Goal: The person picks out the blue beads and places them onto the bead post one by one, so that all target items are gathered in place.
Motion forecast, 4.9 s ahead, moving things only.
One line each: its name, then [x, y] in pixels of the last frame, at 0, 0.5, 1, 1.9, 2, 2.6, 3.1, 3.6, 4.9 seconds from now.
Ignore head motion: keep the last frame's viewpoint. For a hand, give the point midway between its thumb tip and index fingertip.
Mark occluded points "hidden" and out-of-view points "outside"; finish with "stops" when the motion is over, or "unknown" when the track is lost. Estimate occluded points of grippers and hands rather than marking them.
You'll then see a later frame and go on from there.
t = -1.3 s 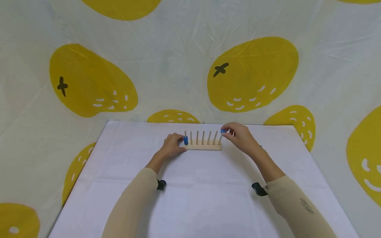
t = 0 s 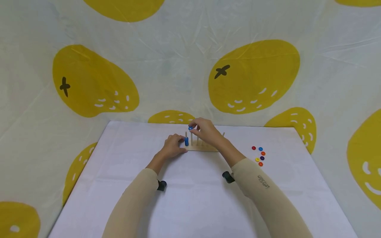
blue bead: [190, 128] [187, 130] [186, 131] [186, 137] stops
right hand: [193, 129] [189, 131] [189, 133] [189, 133] [190, 133] [201, 134] [227, 142] [253, 146] [264, 149]

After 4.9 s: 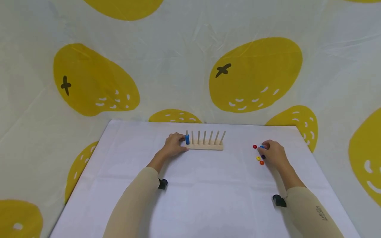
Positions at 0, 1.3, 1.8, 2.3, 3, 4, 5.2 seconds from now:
blue bead: [263, 147] [262, 146] [262, 142] [259, 135] [236, 129] [199, 127] [186, 131]
right hand: [265, 148] [266, 149] [267, 143] [261, 137] [238, 130] [202, 129] [189, 132]

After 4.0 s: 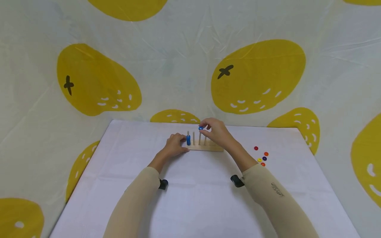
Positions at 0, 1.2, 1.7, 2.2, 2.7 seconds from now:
blue bead: [201, 128] [188, 131] [188, 132] [188, 135] [188, 135]
right hand: [203, 129] [190, 133] [190, 133] [191, 131] [198, 127]

